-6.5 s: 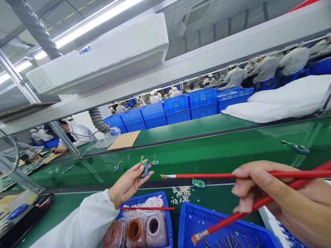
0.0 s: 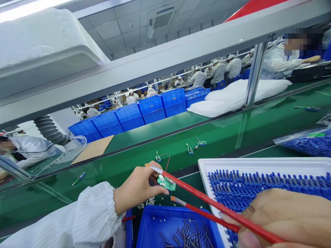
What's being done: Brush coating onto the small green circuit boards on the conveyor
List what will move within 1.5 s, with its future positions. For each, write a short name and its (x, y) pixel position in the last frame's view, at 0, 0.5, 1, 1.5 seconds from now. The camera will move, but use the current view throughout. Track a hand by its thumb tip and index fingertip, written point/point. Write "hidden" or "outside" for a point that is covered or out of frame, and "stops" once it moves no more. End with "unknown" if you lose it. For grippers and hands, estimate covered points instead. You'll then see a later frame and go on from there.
small green circuit board with blue part: (158, 158) (158, 158) (172, 147) (175, 160)
left hand: (167, 189)/(161, 176) (161, 158)/(161, 154) (177, 152)/(177, 143) (186, 173)/(180, 156)

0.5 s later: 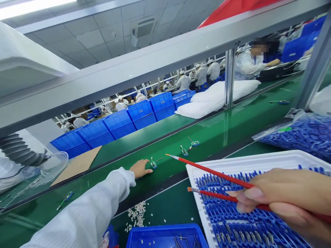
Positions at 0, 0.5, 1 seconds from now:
small green circuit board with blue part: (154, 164) (159, 157) (158, 176)
left hand: (151, 169)/(151, 164) (164, 162)/(164, 152) (168, 190)/(162, 171)

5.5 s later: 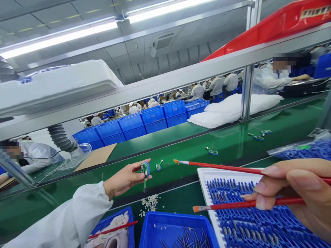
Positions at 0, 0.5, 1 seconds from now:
small green circuit board with blue part: (145, 170) (146, 191) (150, 187)
left hand: (147, 174)/(150, 162) (139, 190)/(151, 184) (142, 185)/(146, 158)

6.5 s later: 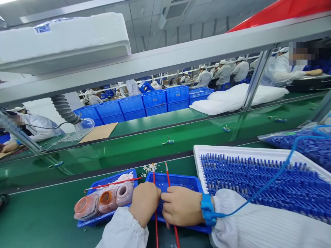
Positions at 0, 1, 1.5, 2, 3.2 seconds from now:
bunch of thin dark metal pins: (181, 191) (181, 191) (181, 191) (181, 191) (170, 179)
left hand: (158, 191)/(153, 195) (158, 198)/(158, 208) (156, 195)/(156, 203) (154, 199)/(154, 210) (170, 162)/(176, 164)
right hand: (161, 223)/(170, 213) (172, 239)/(167, 208) outside/(160, 209) (189, 216)/(173, 198) (172, 179)/(172, 180)

